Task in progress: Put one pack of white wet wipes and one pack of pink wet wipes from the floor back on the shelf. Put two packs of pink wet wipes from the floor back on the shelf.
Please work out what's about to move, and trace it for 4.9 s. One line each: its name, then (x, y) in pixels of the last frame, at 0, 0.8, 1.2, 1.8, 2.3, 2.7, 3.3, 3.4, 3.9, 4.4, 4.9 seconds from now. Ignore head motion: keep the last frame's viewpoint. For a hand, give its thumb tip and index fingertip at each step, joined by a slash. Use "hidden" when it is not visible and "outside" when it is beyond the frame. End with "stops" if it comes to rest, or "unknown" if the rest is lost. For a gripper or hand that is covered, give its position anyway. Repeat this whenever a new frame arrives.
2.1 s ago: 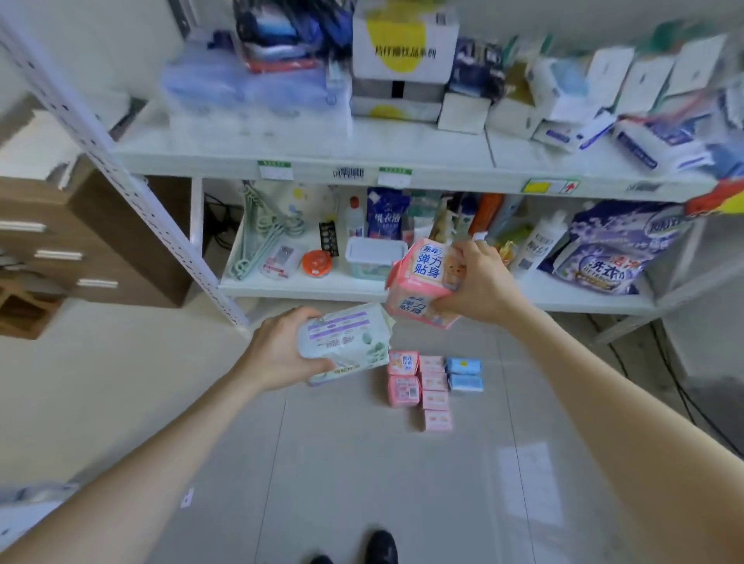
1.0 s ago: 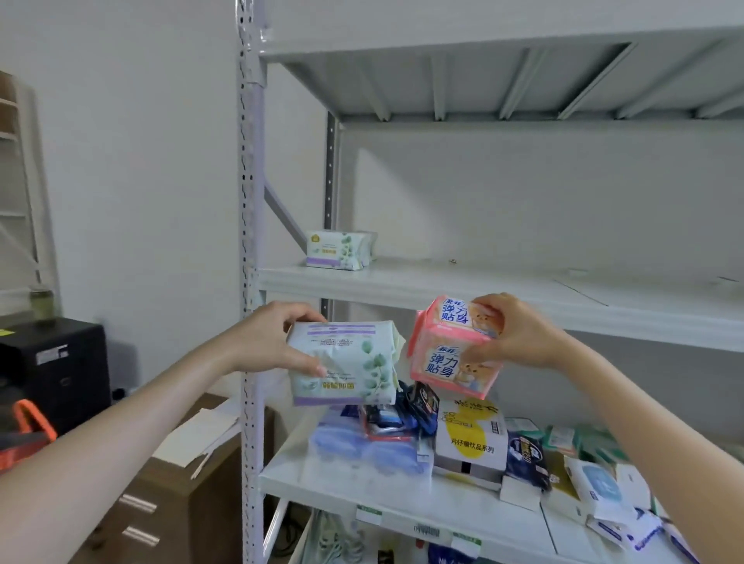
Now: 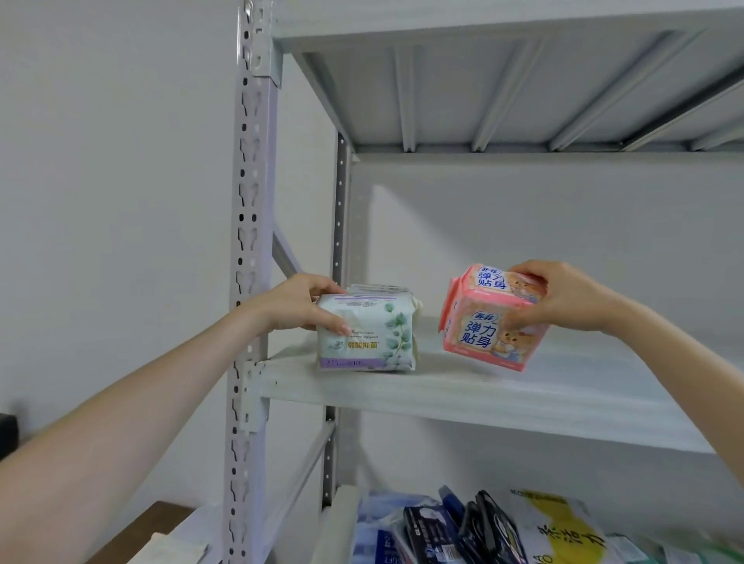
pink wet wipes pack: (493, 316) (476, 326) (472, 320) (460, 297) (447, 311) (447, 315) (451, 313) (451, 313) (451, 313) (451, 313) hidden
left hand: (346, 334)/(350, 303) (393, 324)/(400, 275) (452, 308)/(456, 260) (442, 287)/(443, 262) (431, 303)/(432, 285) (430, 305)/(432, 292) (440, 288)/(432, 271) (447, 283)/(438, 266) (465, 325)/(452, 290) outside/(460, 526) outside
right hand: (502, 328)/(501, 290) (483, 333)/(489, 298) (480, 328)/(482, 292) (466, 299)/(464, 281) (450, 309)/(452, 294) (450, 311)/(448, 300) (459, 297)/(465, 278) (465, 295)/(472, 275) (499, 327)/(510, 296) outside/(589, 533) outside

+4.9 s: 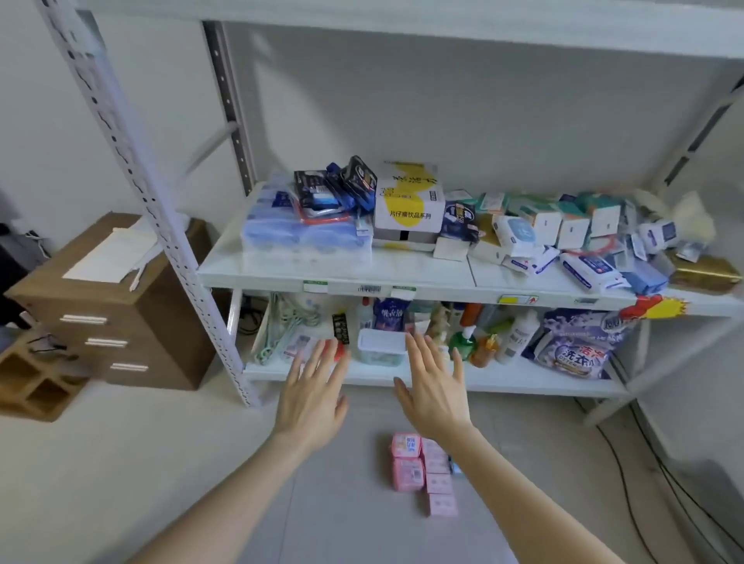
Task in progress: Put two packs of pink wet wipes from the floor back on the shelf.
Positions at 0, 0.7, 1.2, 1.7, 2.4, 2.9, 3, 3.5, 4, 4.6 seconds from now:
pink wet wipes pack: (406, 445) (406, 445) (406, 445) (406, 445) (406, 445) (409, 447) (406, 448) (400, 439) (403, 419) (395, 378)
pink wet wipes pack: (408, 473) (408, 473) (408, 473) (408, 473) (405, 489) (406, 501) (408, 501) (415, 491) (435, 466) (450, 408)
left hand: (342, 402)/(341, 356) (384, 541)/(386, 493) (403, 481)/(401, 452) (395, 465)/(396, 441) (394, 459)/(396, 436) (399, 460)/(402, 435) (395, 461)/(399, 437) (390, 454)/(391, 429) (394, 441)/(391, 411) (388, 403)/(384, 360)
right hand: (396, 373)/(412, 331) (455, 531)/(469, 489) (441, 487)/(450, 461) (418, 484)/(427, 458) (415, 507)/(419, 484) (416, 519)/(414, 494) (417, 516)/(415, 492) (424, 507)/(426, 483) (438, 482)/(447, 457) (451, 425)/(464, 390)

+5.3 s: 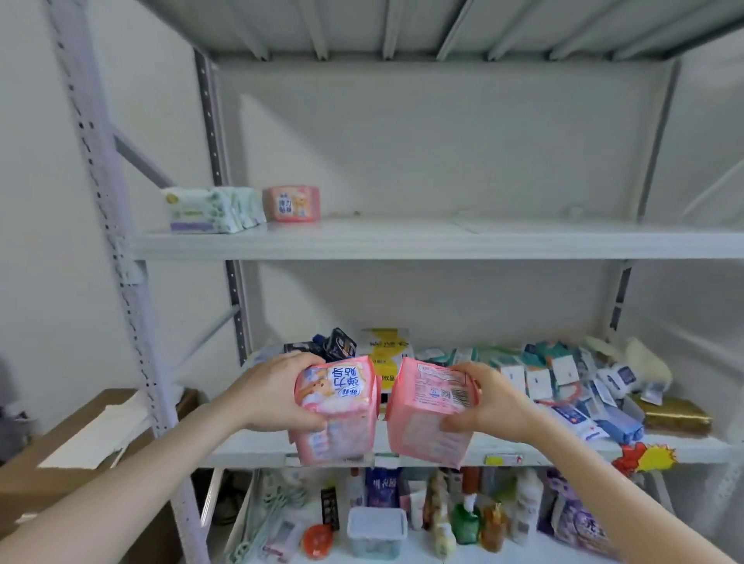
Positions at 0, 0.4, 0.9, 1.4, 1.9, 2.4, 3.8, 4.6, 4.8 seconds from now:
pink wet wipes pack: (337, 409) (290, 304) (254, 197) (269, 163) (276, 181) (282, 202) (270, 180) hidden hidden
pink wet wipes pack: (431, 412) (409, 318) (372, 240) (342, 197) (320, 196) (320, 202) (276, 208) stops
left hand: (322, 425)/(329, 368) (274, 311)/(280, 257) (238, 199)/(243, 162) (259, 161)/(260, 139) (269, 175)/(272, 163) (278, 194)/(282, 185) (253, 202)/(268, 197) (261, 177)/(258, 164) (257, 197)/(250, 171)
right hand: (440, 427)/(444, 371) (421, 327)/(421, 280) (382, 240)/(384, 208) (349, 194)/(350, 174) (326, 191)/(328, 177) (325, 195)/(324, 183) (276, 199)/(283, 188) (284, 189)/(301, 175) (289, 209)/(303, 190)

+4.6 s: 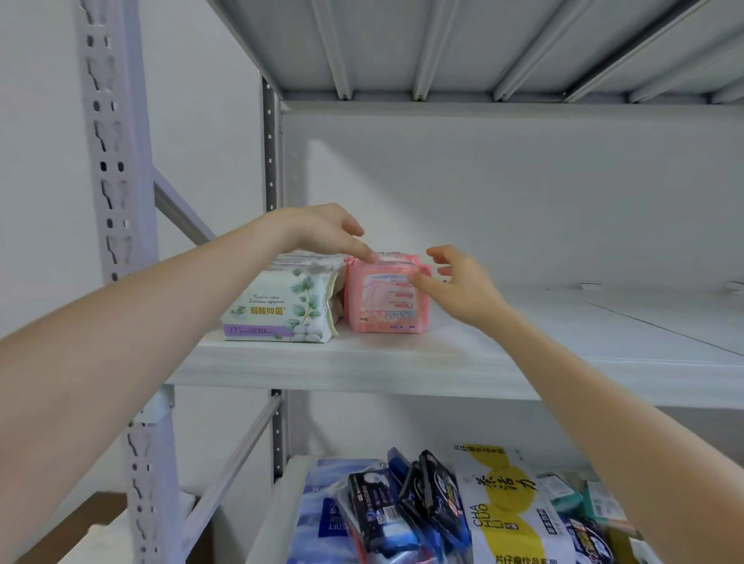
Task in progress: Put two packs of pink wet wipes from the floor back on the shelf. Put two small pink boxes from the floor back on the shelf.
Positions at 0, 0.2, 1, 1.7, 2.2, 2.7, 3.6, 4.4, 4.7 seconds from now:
left hand: (380, 254)/(363, 231) (379, 292)/(361, 244) outside unknown
right hand: (410, 273)/(428, 249) (426, 311)/(442, 276) outside unknown

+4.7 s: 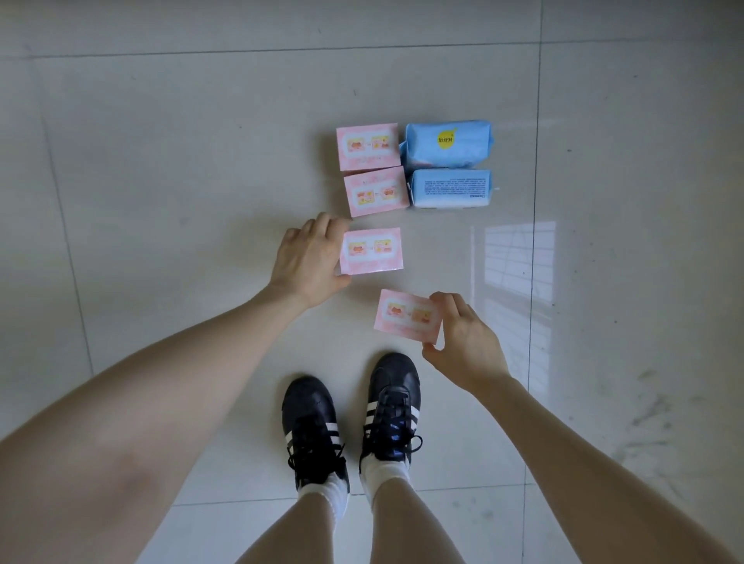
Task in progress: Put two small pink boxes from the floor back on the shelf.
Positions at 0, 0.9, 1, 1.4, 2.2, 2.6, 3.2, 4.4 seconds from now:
left hand: (345, 272)/(338, 231) outside unknown
right hand: (433, 341)/(434, 302) (501, 402)/(559, 190) unknown

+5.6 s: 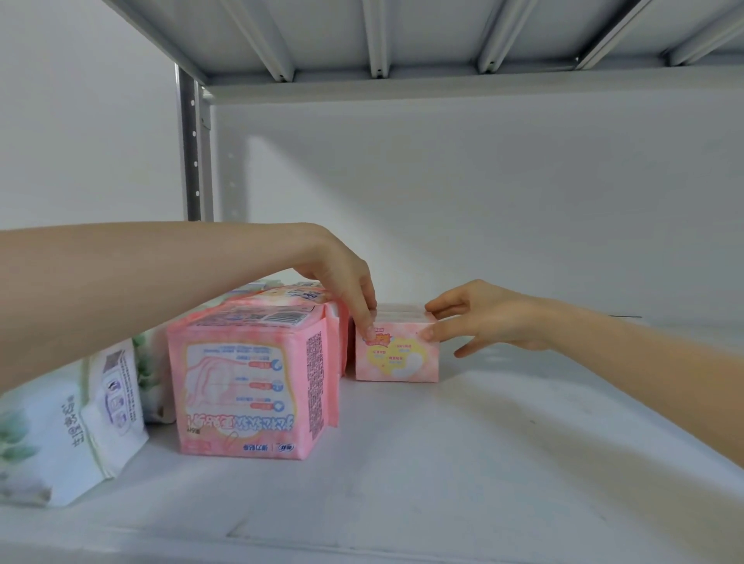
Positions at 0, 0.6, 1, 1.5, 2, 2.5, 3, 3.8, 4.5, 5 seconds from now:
left hand: (375, 337)/(372, 328) (383, 330)/(374, 314) (394, 261)/(379, 228) (304, 486)/(291, 356) unknown
right hand: (422, 337)/(423, 311) (416, 331)/(422, 305) (442, 322)/(454, 286) (466, 499)/(488, 395) unknown

